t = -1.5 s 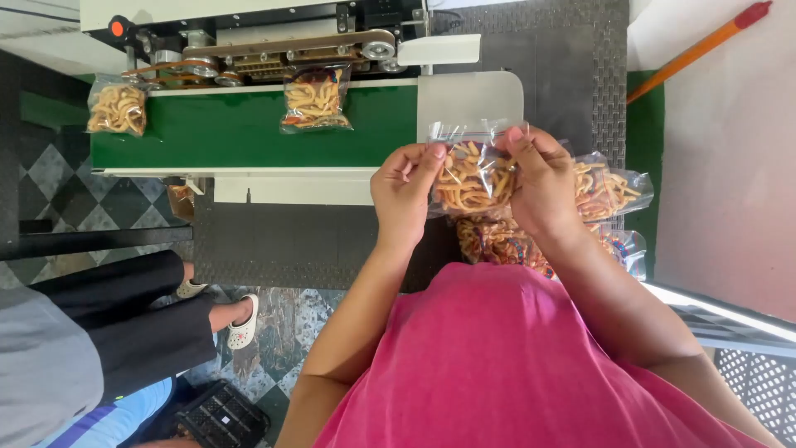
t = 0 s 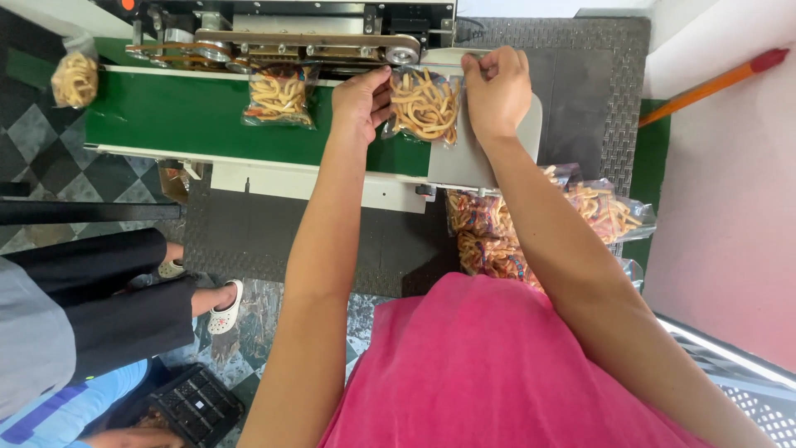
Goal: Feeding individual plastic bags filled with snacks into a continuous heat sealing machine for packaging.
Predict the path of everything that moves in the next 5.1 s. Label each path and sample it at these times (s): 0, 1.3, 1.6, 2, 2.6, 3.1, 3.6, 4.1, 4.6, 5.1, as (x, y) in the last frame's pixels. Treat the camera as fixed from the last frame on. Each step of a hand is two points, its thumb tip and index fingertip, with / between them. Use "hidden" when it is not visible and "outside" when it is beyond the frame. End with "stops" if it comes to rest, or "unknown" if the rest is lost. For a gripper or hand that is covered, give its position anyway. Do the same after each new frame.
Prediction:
clear bag of snack sticks: (424, 103) (209, 120) stops
clear bag of snack sticks: (473, 212) (494, 235) (502, 251) (484, 262) (498, 288) (507, 294) (506, 223) (484, 106) (452, 65) (424, 88)
left hand: (392, 69)/(386, 74) (464, 205)/(472, 200) (466, 238)/(462, 236) (491, 282)/(432, 202) (478, 253)/(476, 252) (480, 242)/(479, 245) (455, 187)/(456, 188) (445, 105)/(439, 106) (413, 68)/(408, 69) (395, 69)/(390, 75)
right hand: (469, 56)/(483, 73) (511, 241)/(515, 233) (482, 276)/(504, 215) (474, 282)/(478, 251) (475, 280)/(481, 247) (476, 256)/(484, 241) (528, 180)/(518, 184) (515, 88)/(502, 106) (485, 55)/(487, 68) (471, 53)/(485, 69)

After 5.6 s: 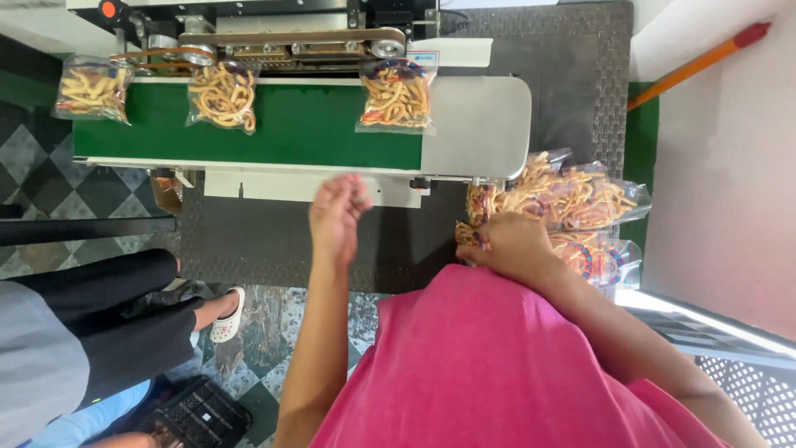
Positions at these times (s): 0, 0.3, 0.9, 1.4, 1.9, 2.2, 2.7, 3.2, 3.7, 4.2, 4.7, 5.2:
clear bag of snack sticks: (483, 243) (473, 245) (451, 241) (456, 229) (466, 244) (476, 249) (473, 235) (478, 233) (474, 239) (472, 229) (483, 246) (486, 265)
left hand: (346, 182)/(346, 184) (439, 245)/(440, 241) (407, 226)/(446, 211) (436, 214)/(445, 198) (468, 243)/(462, 224) (466, 243)/(476, 216) (467, 226)/(467, 205) (473, 219)/(477, 206) (475, 235)/(469, 217) (471, 218)/(468, 202) (492, 239)/(487, 221) (480, 234)/(483, 231)
right hand: (459, 250)/(490, 246) (470, 254)/(478, 249) (482, 259)/(472, 238) (492, 246)/(489, 227) (490, 254)/(488, 249) (514, 257)/(493, 252) (508, 250)/(501, 247) (522, 252)/(502, 220) (518, 233)/(496, 221) (493, 221)/(504, 221) (501, 245)/(518, 237) (486, 249)/(488, 233)

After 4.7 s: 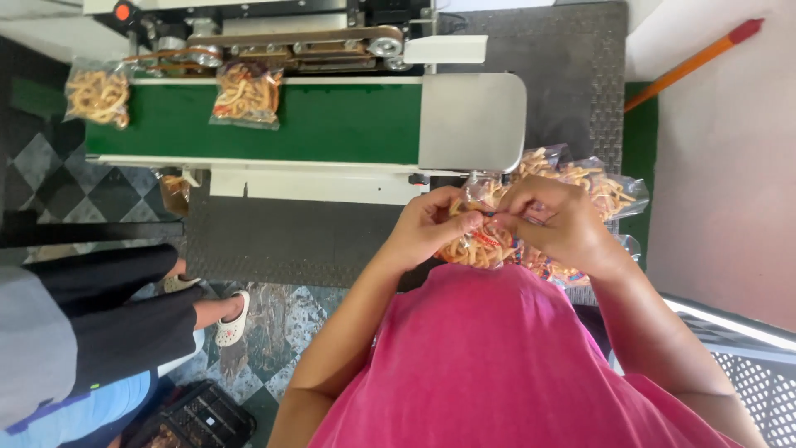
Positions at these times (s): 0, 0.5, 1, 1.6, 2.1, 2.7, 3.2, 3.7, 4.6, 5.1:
clear bag of snack sticks: (479, 233) (490, 245) (480, 173) outside outside outside outside (309, 110) stops
clear bag of snack sticks: hidden (492, 195) (492, 195) (492, 195) (492, 195) (492, 195) (492, 195) (492, 195) (450, 243) (475, 238)
left hand: (486, 222)/(481, 206) (475, 219)/(477, 217) (443, 164)/(440, 162) (438, 96)/(433, 93) (436, 95)/(436, 98) (410, 76)/(410, 79) (386, 58)/(384, 62) (340, 85)/(342, 85) (434, 227)/(456, 210) (472, 264)/(474, 222)
right hand: (493, 226)/(510, 218) (479, 232)/(482, 217) (515, 154)/(516, 153) (492, 67)/(484, 75) (557, 52)/(604, 8) (477, 56)/(477, 74) (456, 42)/(461, 50) (469, 49)/(477, 69) (478, 244)/(473, 250) (514, 247)/(492, 211)

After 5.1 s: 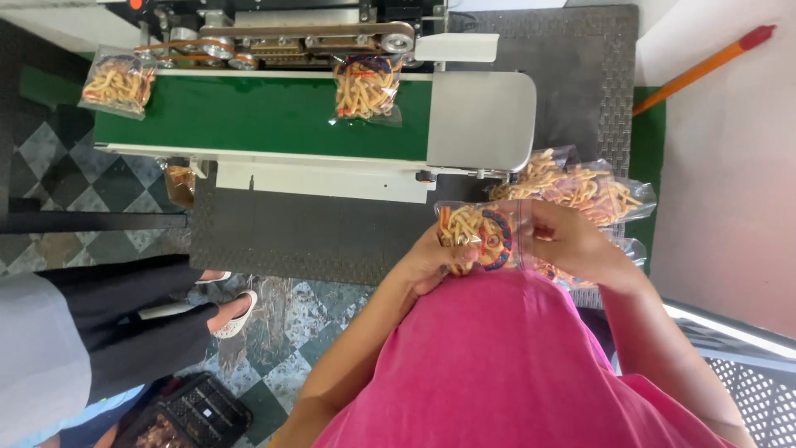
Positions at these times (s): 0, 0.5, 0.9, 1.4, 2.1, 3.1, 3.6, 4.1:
clear bag of snack sticks: (483, 238) (480, 224) (472, 220) (479, 240) (481, 217) (445, 48) (417, 62) (421, 69)
left hand: (480, 262)/(482, 221) (493, 231)/(492, 212) (475, 213)/(474, 198) (482, 215)/(479, 214) (456, 195)/(459, 204) (404, 55)/(402, 62) (388, 56)/(387, 63) (324, 157)/(337, 166)
right hand: (523, 246)/(501, 211) (520, 222)/(518, 209) (489, 243)/(518, 238) (485, 229)/(488, 222) (497, 197)/(501, 200) (477, 41)/(477, 53) (462, 39)/(476, 54) (509, 250)/(530, 245)

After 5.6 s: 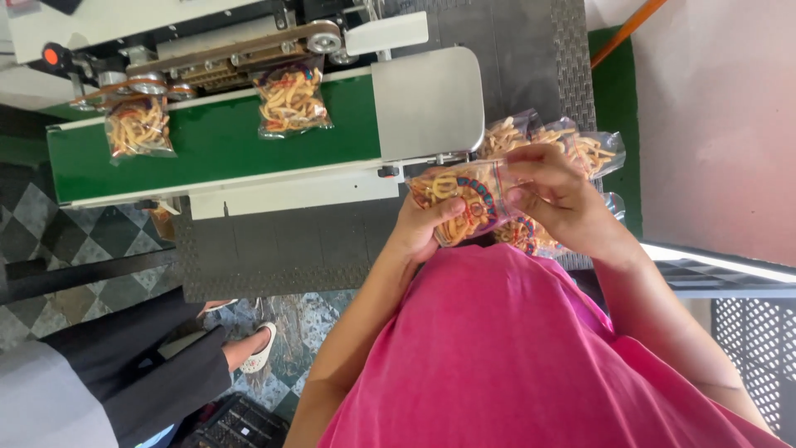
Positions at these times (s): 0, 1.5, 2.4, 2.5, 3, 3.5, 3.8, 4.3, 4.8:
clear bag of snack sticks: (463, 202) (469, 206) (466, 210) (457, 193) (439, 133) (380, 71) (370, 70) (366, 70) (351, 78)
left hand: (460, 208)/(456, 176) (485, 226)/(461, 185) (443, 181)/(440, 180) (430, 174)/(428, 177) (398, 116)/(397, 119) (343, 59)/(344, 65) (333, 56)/(334, 60) (335, 54)/(333, 62) (319, 59)/(317, 68)
right hand: (511, 195)/(503, 178) (476, 176)/(494, 162) (484, 179)/(484, 183) (471, 169)/(477, 166) (468, 98)/(470, 103) (404, 31)/(416, 54) (402, 28)/(408, 43) (405, 33)/(410, 44) (388, 32)/(401, 40)

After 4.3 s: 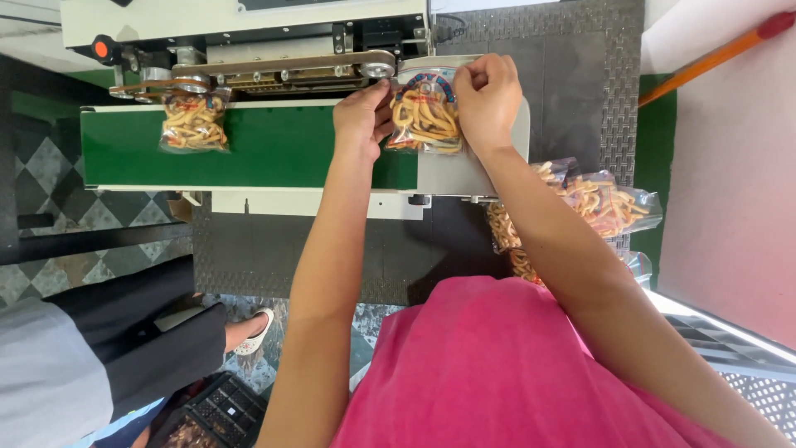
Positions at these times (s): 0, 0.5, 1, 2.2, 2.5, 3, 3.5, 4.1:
clear bag of snack sticks: (424, 112) (408, 119) (388, 147) stops
clear bag of snack sticks: hidden hidden (549, 278) (570, 303) (575, 316) (543, 331) (573, 303) (516, 294)
left hand: (389, 82)/(385, 89) (373, 86)/(368, 93) (326, 143)/(324, 142) (546, 317)/(550, 268) (592, 312)/(593, 293) (544, 319)/(552, 324) (574, 349)/(574, 260) (512, 271)/(515, 269)
right hand: (466, 73)/(470, 87) (448, 69)/(460, 79) (557, 131)/(561, 135) (603, 334)/(609, 314) (601, 309)/(609, 289) (548, 334)/(547, 323) (535, 355)/(547, 281) (537, 268)/(525, 262)

